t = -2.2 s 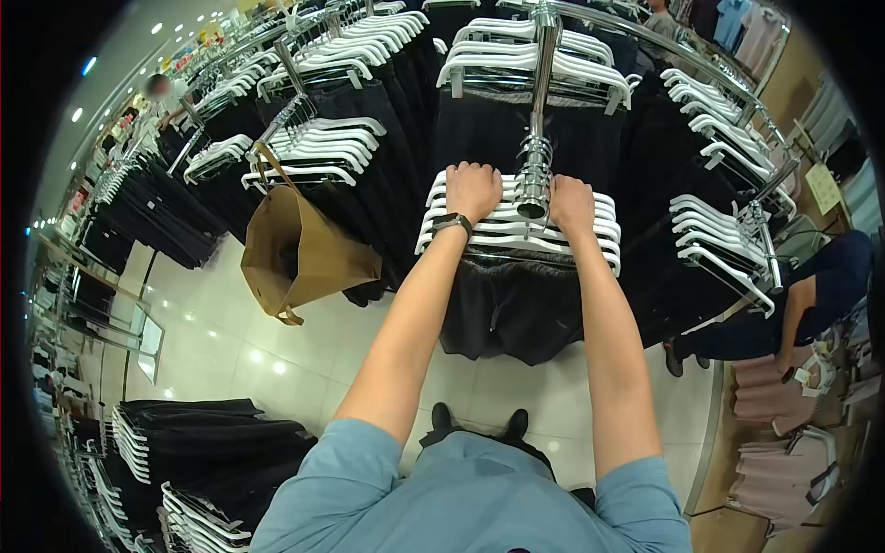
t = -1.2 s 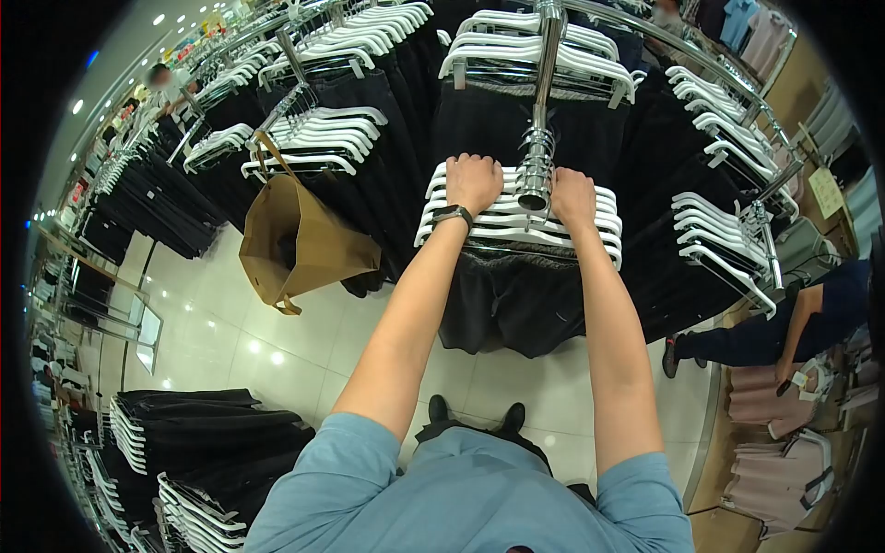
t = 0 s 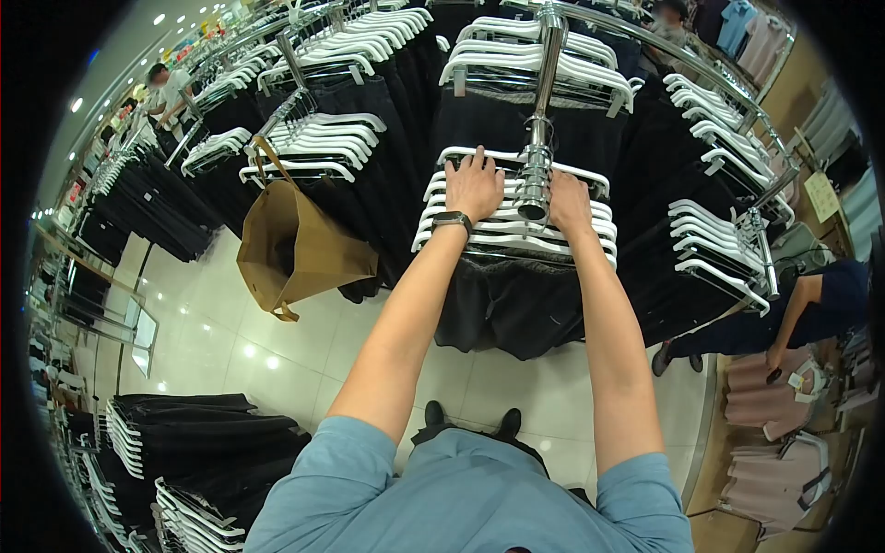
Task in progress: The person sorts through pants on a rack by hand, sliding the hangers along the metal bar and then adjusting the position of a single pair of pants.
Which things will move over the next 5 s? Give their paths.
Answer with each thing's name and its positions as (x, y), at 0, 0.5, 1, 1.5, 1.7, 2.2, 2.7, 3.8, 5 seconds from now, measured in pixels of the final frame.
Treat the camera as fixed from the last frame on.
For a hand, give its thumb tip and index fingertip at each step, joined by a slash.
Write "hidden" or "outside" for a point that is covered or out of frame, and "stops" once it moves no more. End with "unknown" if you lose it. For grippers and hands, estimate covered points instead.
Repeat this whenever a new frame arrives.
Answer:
left hand: (499, 173)/(489, 159) (496, 176)/(485, 172) (502, 177)/(490, 167) (501, 190)/(497, 182) (502, 191)/(497, 184) (501, 178)/(490, 173) (496, 186)/(480, 198) (504, 193)/(497, 192) (510, 199)/(498, 201)
right hand: (545, 181)/(549, 178) (537, 188)/(546, 185) (538, 191)/(547, 183) (536, 194)/(537, 183) (543, 196)/(543, 186) (545, 185)/(558, 183) (541, 204)/(550, 212) (544, 197)/(547, 190) (535, 220)/(540, 213)

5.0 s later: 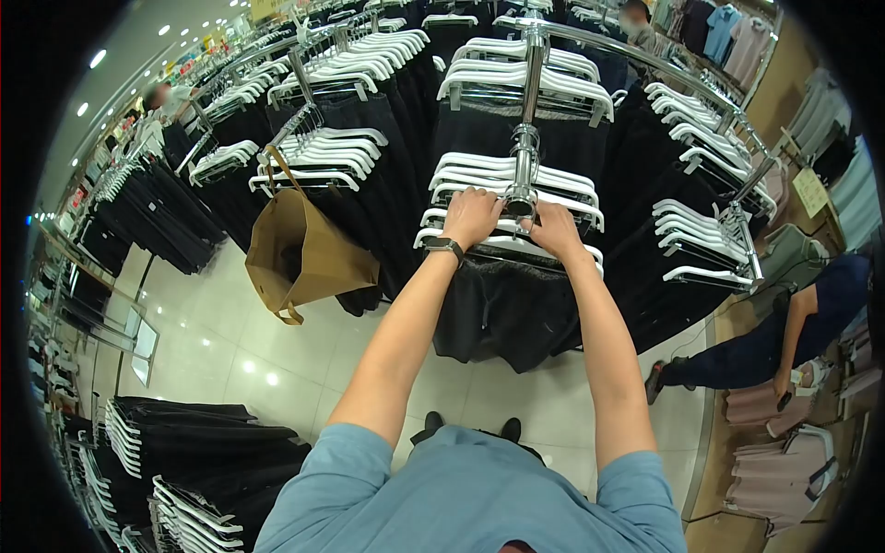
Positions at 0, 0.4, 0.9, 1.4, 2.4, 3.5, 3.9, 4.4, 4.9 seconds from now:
bunch of black pants on white hangers: (509, 254) (511, 254) (506, 246) (508, 247) (509, 225) (511, 211) (510, 224) (510, 238) (506, 247)
left hand: (501, 202)/(491, 205) (498, 202)/(491, 201) (501, 198)/(487, 200) (497, 197)/(488, 197) (501, 172)/(484, 153) (502, 159)/(488, 145) (502, 170)/(485, 154) (503, 184)/(480, 162) (510, 234)/(495, 181)
right hand: (524, 219)/(529, 214) (519, 227)/(528, 223) (520, 215)/(537, 205) (539, 203)/(544, 200) (550, 167)/(552, 176) (546, 155)/(550, 167) (545, 167)/(550, 180) (540, 179)/(546, 189) (533, 201)/(540, 195)

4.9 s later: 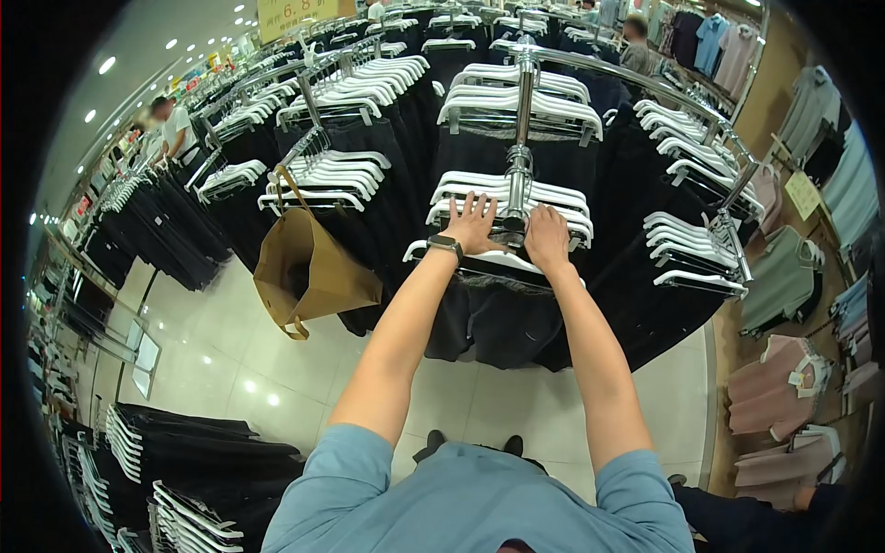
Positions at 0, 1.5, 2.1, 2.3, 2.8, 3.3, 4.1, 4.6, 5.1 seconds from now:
left hand: (506, 250)/(491, 201) (510, 243)/(505, 203) (501, 216)/(495, 202) (492, 214)/(488, 209) (493, 226)/(477, 232) (487, 213)/(479, 210) (482, 209)/(477, 192) (484, 209)/(474, 207) (487, 204)/(478, 189)
right hand: (527, 219)/(534, 213) (520, 210)/(531, 218) (523, 204)/(533, 215) (525, 206)/(536, 220) (529, 224)/(541, 235) (530, 213)/(537, 217) (538, 210)/(541, 210) (536, 212)/(543, 207) (537, 211)/(539, 202)

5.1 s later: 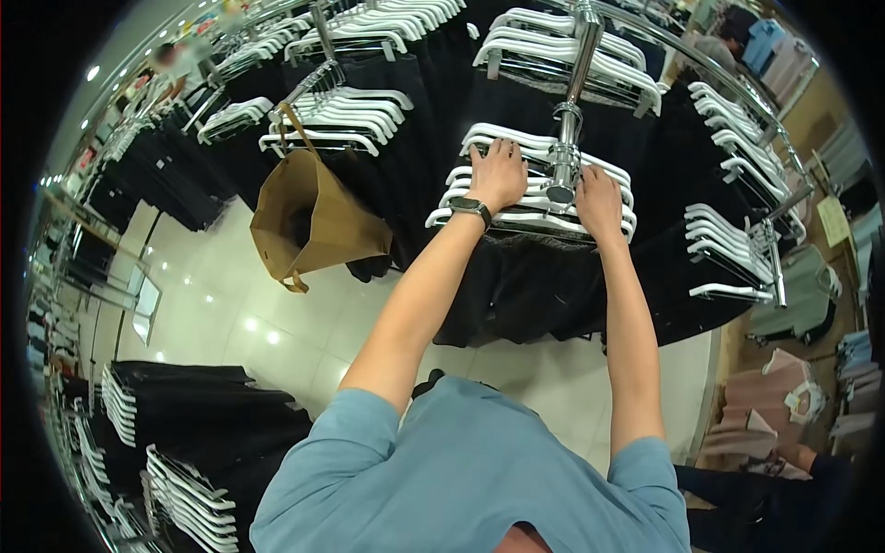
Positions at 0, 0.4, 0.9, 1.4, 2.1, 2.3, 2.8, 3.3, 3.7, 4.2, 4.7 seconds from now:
bunch of black pants on white hangers: (535, 229) (524, 227) (533, 220) (539, 227) (539, 234) (543, 231) (544, 232) (543, 230) (544, 224) (546, 214) (540, 216)
left hand: (524, 164)/(514, 144) (518, 169)/(512, 167) (527, 157)/(518, 140) (526, 157)/(519, 131) (518, 193)/(513, 169) (494, 191)/(489, 169) (495, 186)/(491, 166) (488, 185)/(478, 156) (512, 180)/(498, 149) (513, 165)/(501, 138) (514, 165)/(498, 139)
right hand: (580, 181)/(584, 171) (585, 187)/(585, 180) (579, 170)/(579, 167) (572, 154)/(579, 149) (578, 199)/(584, 184) (595, 216)/(601, 201) (606, 220)/(608, 207) (611, 222)/(616, 205) (572, 198)/(590, 181) (571, 181)/(586, 162) (574, 179)/(580, 156)

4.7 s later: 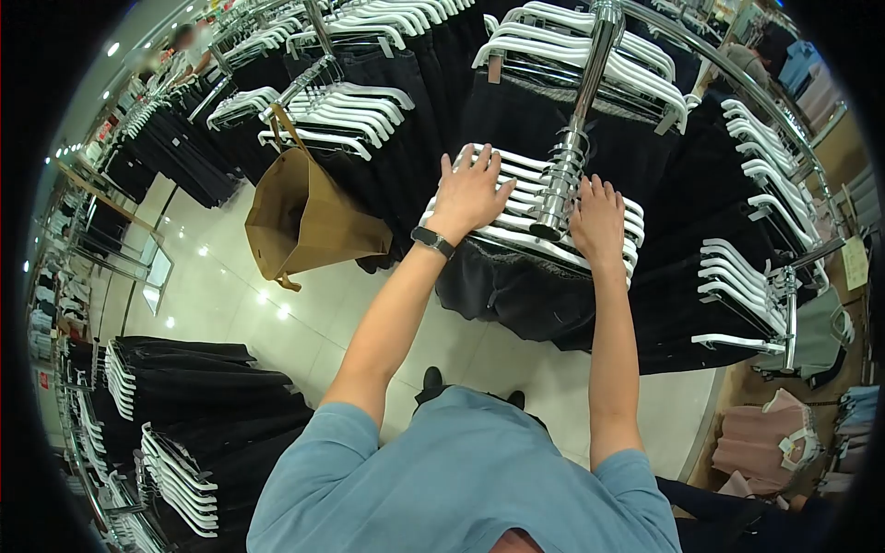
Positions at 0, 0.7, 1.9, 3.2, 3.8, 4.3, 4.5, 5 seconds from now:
left hand: (509, 183)/(494, 152) (528, 268)/(526, 189) (554, 256)/(555, 181) (512, 172)/(484, 140) (487, 169)/(470, 177) (483, 166)/(450, 185) (483, 164)/(453, 185) (477, 153)/(454, 174)
right hand: (577, 203)/(587, 176) (552, 247)/(579, 192) (542, 220)/(565, 178) (585, 215)/(608, 194) (612, 202)/(646, 212) (621, 212)/(638, 235) (624, 214)/(639, 238) (626, 218)/(642, 237)

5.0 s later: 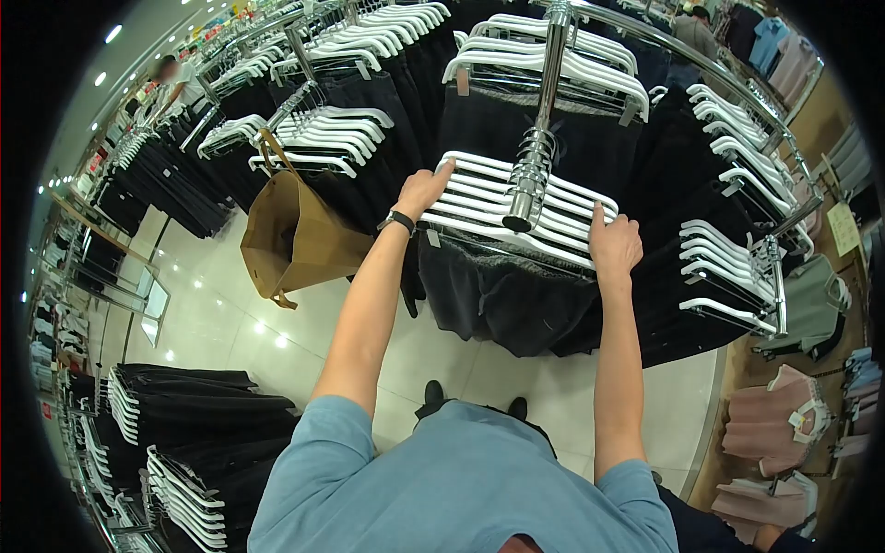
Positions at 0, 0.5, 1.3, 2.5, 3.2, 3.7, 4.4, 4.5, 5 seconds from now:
right hand: (599, 207)/(617, 224) (598, 205)/(617, 227) (599, 205)/(616, 227) (601, 204)/(616, 226) (598, 203)/(645, 198) (597, 203)/(644, 206) (599, 205)/(612, 217) (598, 206)/(607, 223) (600, 209)/(604, 221)

